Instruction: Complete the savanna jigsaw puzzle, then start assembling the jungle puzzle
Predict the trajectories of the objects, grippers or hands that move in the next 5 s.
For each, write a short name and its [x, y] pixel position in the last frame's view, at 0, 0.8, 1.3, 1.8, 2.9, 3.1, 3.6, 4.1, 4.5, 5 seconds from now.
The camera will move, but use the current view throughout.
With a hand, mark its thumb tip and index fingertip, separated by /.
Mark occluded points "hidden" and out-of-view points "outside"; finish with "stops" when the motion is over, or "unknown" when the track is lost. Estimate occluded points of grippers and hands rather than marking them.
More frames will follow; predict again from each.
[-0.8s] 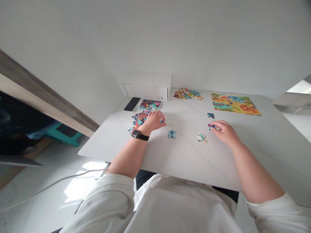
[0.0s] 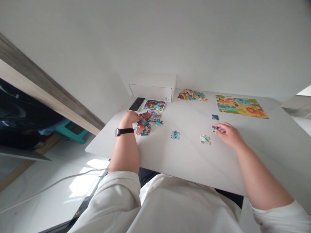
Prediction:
purple puzzle piece with pink patch: hidden [137, 106] [162, 104] [180, 111] [188, 122] [187, 122] [177, 117] stops
left hand: [142, 119]/[139, 119] [134, 106]/[134, 105] [162, 105]/[158, 106] [180, 114]/[174, 115] [186, 123]/[183, 123] [184, 124]/[181, 124] [175, 120]/[173, 118] [171, 122]/[175, 122] [171, 123]/[177, 120] [153, 111]/[158, 108]
right hand: [216, 130]/[213, 127] [215, 130]/[212, 128] [214, 130]/[212, 128] [213, 128]/[210, 126] [188, 120]/[189, 121] [188, 121]/[188, 121] [186, 127]/[184, 126] [178, 138]/[174, 136] stops

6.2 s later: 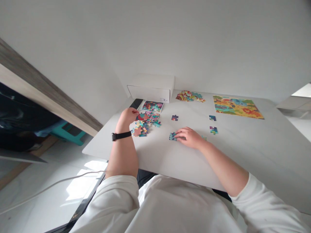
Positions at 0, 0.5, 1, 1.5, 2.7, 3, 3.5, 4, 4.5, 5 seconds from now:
red and teal puzzle piece: [138, 117] [175, 116] [184, 124] [185, 123] [167, 111] [169, 114] [172, 119] [174, 128] [174, 130] [174, 131]
left hand: [139, 115]/[139, 114] [173, 114]/[169, 114] [184, 120]/[180, 120] [185, 124]/[181, 123] [168, 109]/[163, 111] [169, 113]/[165, 112] [173, 119]/[172, 116] [174, 128]/[174, 124] [171, 130]/[173, 127] [173, 131]/[173, 128]
right hand: [177, 139]/[173, 139] [180, 135]/[177, 134] [185, 124]/[186, 121] [185, 122]/[189, 123] [186, 123]/[185, 124] [186, 124]/[185, 124] [185, 125]/[184, 124] [179, 134]/[179, 133] [179, 141]/[175, 138] [177, 141]/[175, 140]

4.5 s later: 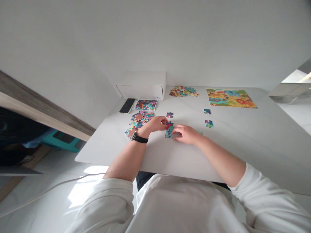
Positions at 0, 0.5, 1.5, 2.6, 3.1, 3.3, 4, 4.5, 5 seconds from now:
blue puzzle piece with green accents: hidden hidden hidden hidden hidden hidden [133, 114] [158, 112] [178, 116]
left hand: [167, 127]/[168, 124] [168, 128]/[168, 125] [169, 128]/[168, 126] [145, 107]/[147, 109] [133, 117]/[136, 114] [134, 117]/[136, 116] [133, 112]/[130, 112] [158, 110]/[154, 112] [177, 118]/[173, 114]
right hand: [175, 138]/[171, 136] [174, 139]/[171, 137] [174, 138]/[171, 138] [174, 133]/[170, 134] [174, 134]/[170, 135] [174, 134]/[170, 135] [174, 134]/[170, 136] [174, 130]/[170, 128] [179, 120]/[181, 122]

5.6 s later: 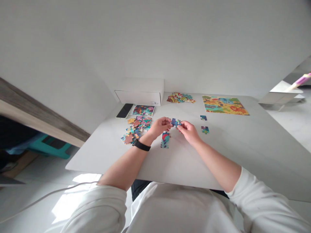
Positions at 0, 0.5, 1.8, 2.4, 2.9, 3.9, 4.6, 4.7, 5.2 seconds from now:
blue puzzle piece with green accents: [175, 122] [177, 122] [183, 116] [178, 114] [176, 116] stops
left hand: [174, 126]/[171, 123] [174, 124]/[171, 122] [166, 126]/[169, 124] [168, 129]/[170, 124] [166, 128]/[169, 125] [163, 126]/[166, 121] [130, 114]/[132, 110] [127, 119]/[129, 113] [131, 122]/[132, 119]
right hand: [177, 126]/[178, 127] [176, 126]/[179, 126] [185, 119]/[182, 116] [179, 117]/[177, 114] [178, 118]/[175, 117] [175, 129]/[172, 129] [183, 134]/[179, 134] stops

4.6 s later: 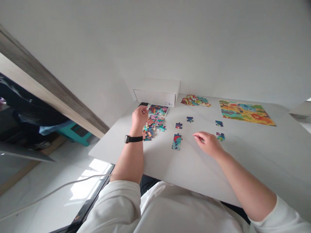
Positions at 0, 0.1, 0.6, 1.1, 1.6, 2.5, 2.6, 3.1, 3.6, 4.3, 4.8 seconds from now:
navy puzzle piece with red flower: hidden hidden [148, 120] [165, 112] [187, 125] [191, 131] [190, 131] [193, 129] [185, 125] [179, 131] [179, 131]
left hand: [146, 112]/[147, 108] [142, 116]/[144, 111] [145, 120]/[147, 117] [163, 113]/[163, 109] [187, 124]/[184, 123] [191, 130]/[188, 128] [191, 131]/[187, 129] [174, 120]/[176, 119] [172, 129]/[175, 123] [175, 132]/[179, 129] [175, 132]/[178, 130]
right hand: [196, 137]/[192, 137] [196, 138]/[191, 137] [195, 139]/[190, 139] [195, 138]/[190, 137] [195, 137]/[194, 125] [196, 136]/[191, 132] [195, 136]/[191, 132] [196, 134]/[193, 130] [189, 129]/[185, 125] [181, 134]/[179, 132] [181, 134]/[177, 132]

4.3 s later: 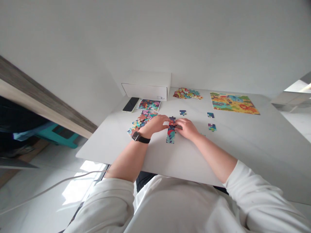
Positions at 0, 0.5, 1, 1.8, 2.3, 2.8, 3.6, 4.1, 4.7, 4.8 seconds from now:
turquoise and yellow puzzle piece: hidden hidden hidden hidden hidden hidden hidden hidden [151, 111] [163, 109]
left hand: [169, 127]/[172, 123] [168, 127]/[171, 124] [169, 126]/[171, 124] [169, 126]/[171, 125] [169, 127]/[171, 125] [167, 137]/[173, 122] [151, 110]/[150, 109] [136, 128]/[137, 125] [152, 112]/[147, 112] [162, 111]/[158, 110]
right hand: [175, 129]/[172, 126] [174, 128]/[170, 127] [175, 127]/[170, 126] [175, 129]/[171, 128] [174, 131]/[170, 129] [172, 145]/[171, 127] [196, 130]/[193, 121] [200, 132]/[197, 124] [203, 128]/[200, 120] [203, 128]/[201, 120]

